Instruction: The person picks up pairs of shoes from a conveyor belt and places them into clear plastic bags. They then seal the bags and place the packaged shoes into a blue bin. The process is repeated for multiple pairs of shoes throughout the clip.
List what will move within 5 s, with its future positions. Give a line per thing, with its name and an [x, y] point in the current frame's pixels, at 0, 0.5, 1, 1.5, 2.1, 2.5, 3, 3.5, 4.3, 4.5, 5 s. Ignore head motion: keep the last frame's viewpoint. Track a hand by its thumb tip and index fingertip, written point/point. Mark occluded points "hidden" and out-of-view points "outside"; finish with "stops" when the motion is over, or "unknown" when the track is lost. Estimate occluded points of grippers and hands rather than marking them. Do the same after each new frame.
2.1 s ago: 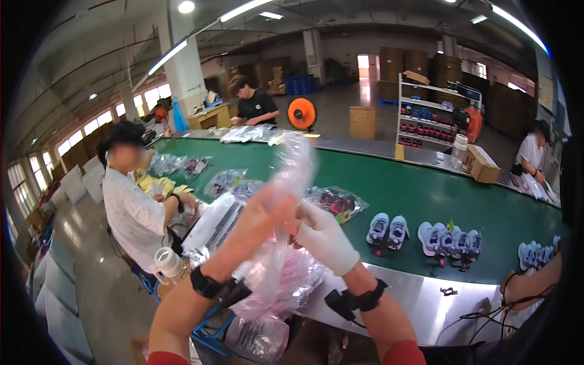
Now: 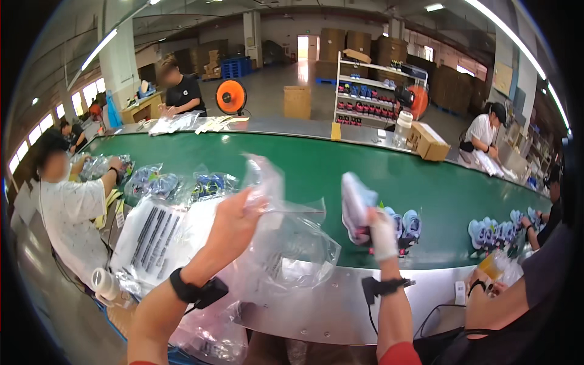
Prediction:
pair of light blue sneakers: [359, 208] [321, 241] [327, 237] [198, 187] stops
pair of light blue sneakers: [391, 224] [391, 224] [391, 224] [391, 224] [391, 224] [391, 224] [391, 224] [338, 212] [332, 291] [283, 277] [245, 256]
clear plastic bag: [287, 242] [332, 225] [328, 260] [285, 199] [234, 191] [199, 185] stops
clear plastic bag: hidden hidden hidden [279, 224] [318, 254] [328, 284] [304, 249] [298, 260] [332, 249] [282, 256] [229, 231]
left hand: [263, 204]/[255, 193] [356, 246]/[355, 241] [322, 300]/[321, 294] [272, 215]/[276, 221] [279, 232]/[279, 237] [323, 343]/[334, 340] [272, 238]/[267, 235] [255, 234]/[246, 248] [331, 225]/[330, 224] [261, 272]/[261, 270] [229, 208]/[227, 205]
right hand: [373, 208]/[363, 212] [313, 279]/[322, 275] [311, 265]/[315, 257] [263, 234]/[265, 233] [352, 264]/[361, 260] [302, 271]/[301, 261] [337, 225]/[344, 212] [325, 216]/[331, 214] [298, 310]/[301, 302] [253, 283]/[255, 275] [223, 272]/[219, 261]

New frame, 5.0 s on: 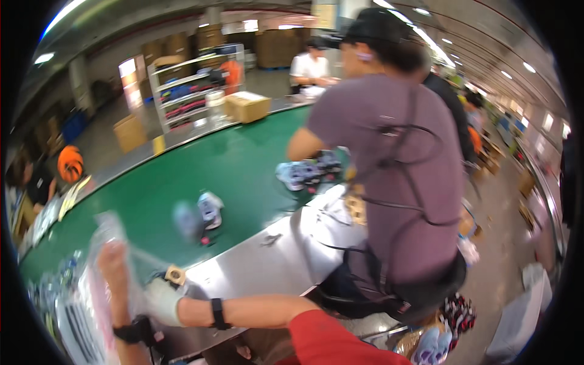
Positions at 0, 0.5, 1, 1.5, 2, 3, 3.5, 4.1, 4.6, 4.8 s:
pair of light blue sneakers: [157, 281] [130, 248] [110, 245] stops
pair of light blue sneakers: [199, 215] [199, 215] [199, 215] [199, 215] [199, 215] [175, 217] [190, 253] [181, 249] [148, 229] [148, 229]
clear plastic bag: [132, 269] [140, 243] [110, 242] stops
clear plastic bag: hidden hidden [131, 270] [138, 276] [151, 276] [146, 285] [181, 242] [174, 258] [149, 232] [149, 232]
clear plastic bag: hidden hidden hidden hidden hidden hidden hidden hidden [154, 290] [176, 291]
left hand: [120, 249]/[118, 248] [151, 284]/[141, 273] [136, 273]/[140, 273] [134, 277]/[136, 271] [138, 283]/[137, 285] [127, 282]/[129, 291] [211, 266]/[208, 269] [200, 296]/[197, 294] [142, 277]/[148, 276] [153, 272]/[161, 274]
right hand: [158, 310]/[149, 303] [150, 269]/[150, 264] [152, 276]/[154, 285] [174, 284]/[171, 273] [165, 289]/[162, 285] [186, 215]/[189, 221] [196, 289]/[201, 282] [181, 258]/[184, 253] [167, 271]/[168, 273] [183, 283]/[185, 284]

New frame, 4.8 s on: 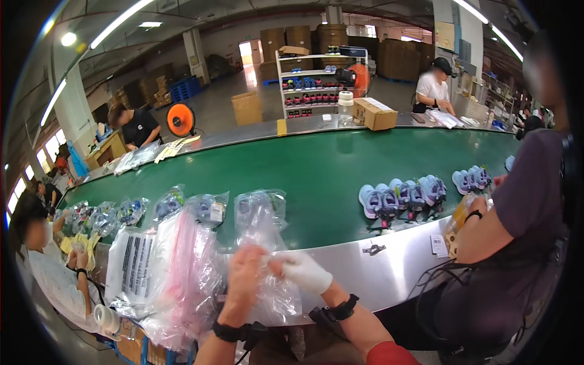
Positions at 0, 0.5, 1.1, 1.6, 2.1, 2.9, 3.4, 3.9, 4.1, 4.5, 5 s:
pair of light blue sneakers: [378, 201] [378, 201] [378, 201] [362, 197] [318, 247] [317, 236] [291, 199] stops
clear plastic bag: [269, 274] [277, 256] [270, 229] [287, 245] [291, 239] [304, 237] [285, 210] [265, 205] stops
clear plastic bag: hidden hidden hidden hidden hidden hidden [279, 232] [328, 247] [356, 243] [342, 227] [367, 212]
left hand: [248, 248]/[255, 253] [311, 281]/[314, 276] [261, 205]/[259, 213] [276, 223]/[279, 226] [328, 247]/[329, 244] [346, 262]/[349, 258] [279, 234]/[287, 235] [279, 230]/[286, 236] [364, 253]/[368, 251] [339, 252]/[344, 240] [348, 212]/[342, 210]
right hand: [274, 268]/[274, 269] [280, 277]/[278, 267] [321, 226]/[317, 220] [356, 203]/[363, 206] [318, 272]/[328, 262] [308, 246]/[311, 237] [311, 232]/[307, 232] [366, 231]/[373, 225] [326, 257]/[326, 247] [312, 245]/[316, 243] [397, 182]/[395, 185]

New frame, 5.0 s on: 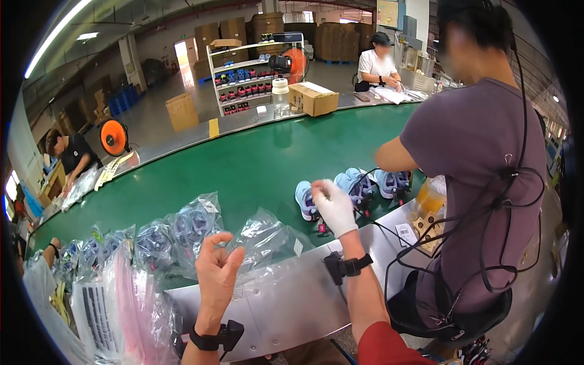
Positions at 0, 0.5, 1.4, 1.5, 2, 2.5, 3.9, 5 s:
pair of light blue sneakers: [312, 199] [294, 192] [212, 287] [216, 285] [189, 267] [198, 223] [163, 246] [163, 246]
clear plastic bag: [265, 245] [265, 245] [224, 295] [229, 302] [196, 277] [202, 234] [165, 250] [165, 250]
left hand: [240, 249]/[234, 246] [201, 248]/[200, 252] [299, 342]/[298, 337] [293, 348]/[291, 345] [296, 300]/[296, 293] [264, 347]/[252, 323] [133, 302]/[128, 302] [75, 297]/[80, 305]
right hand: [311, 191]/[312, 193] [293, 202]/[301, 199] [224, 305]/[233, 296] [215, 299]/[226, 288] [203, 290]/[205, 278] [212, 256]/[214, 249] [257, 298]/[259, 299] [261, 301]/[262, 304]

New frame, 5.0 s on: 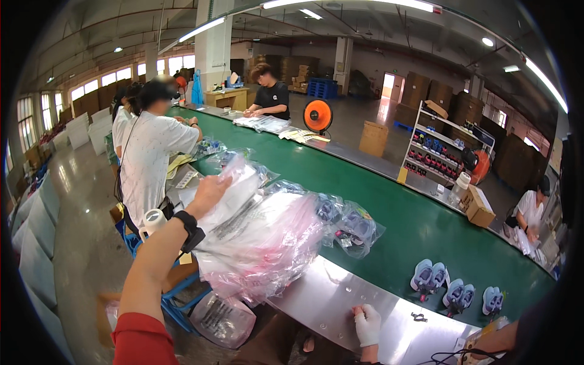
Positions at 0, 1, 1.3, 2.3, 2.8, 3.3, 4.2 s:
pair of light blue sneakers: [428, 276] [428, 276] [428, 276] [417, 270] [439, 266] [353, 292] [379, 244]
clear plastic bag: hidden [376, 300] [403, 304] [390, 281] [377, 286] [367, 288] [379, 248]
bunch of clear zip bags: [233, 187] [362, 277] [400, 299] [377, 247] [365, 251] [406, 272] [357, 264]
left hand: [229, 180]/[221, 187] [357, 255]/[356, 265] [399, 336]/[397, 332] [366, 259]/[362, 259] [363, 249]/[354, 259] [406, 289]/[406, 288] [361, 249]/[364, 254]
right hand: [359, 309]/[356, 311] [405, 302]/[405, 303] [369, 301]/[370, 292] [395, 281]/[408, 278] [447, 291]/[448, 277] [347, 316]/[351, 310] [360, 269]/[359, 270]

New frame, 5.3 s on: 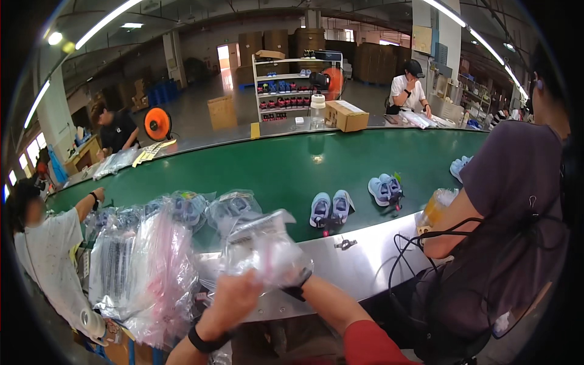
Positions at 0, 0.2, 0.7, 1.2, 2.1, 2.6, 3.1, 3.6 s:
pair of light blue sneakers: [329, 209] [329, 209] [325, 205] [329, 186] [268, 239] [259, 175] [189, 207] [189, 207]
clear plastic bag: [269, 251] [260, 249] [275, 210] [276, 241] [281, 233] [265, 166] [189, 211] [189, 211]
bunch of clear zip bags: [263, 248] [229, 220] [248, 216] [239, 221] [252, 239] [278, 231] [235, 248] [226, 234]
left hand: [259, 283]/[258, 283] [224, 229]/[219, 239] [248, 230]/[245, 230] [234, 227]/[234, 232] [264, 275]/[258, 278] [292, 260]/[281, 264] [241, 242]/[248, 244] [241, 254]/[244, 253]
right hand: [255, 263]/[254, 254] [249, 269]/[247, 261] [313, 225]/[325, 218] [364, 204]/[347, 191] [268, 258]/[270, 246] [256, 235]/[255, 227] [259, 266]/[258, 266] [257, 272]/[252, 262]

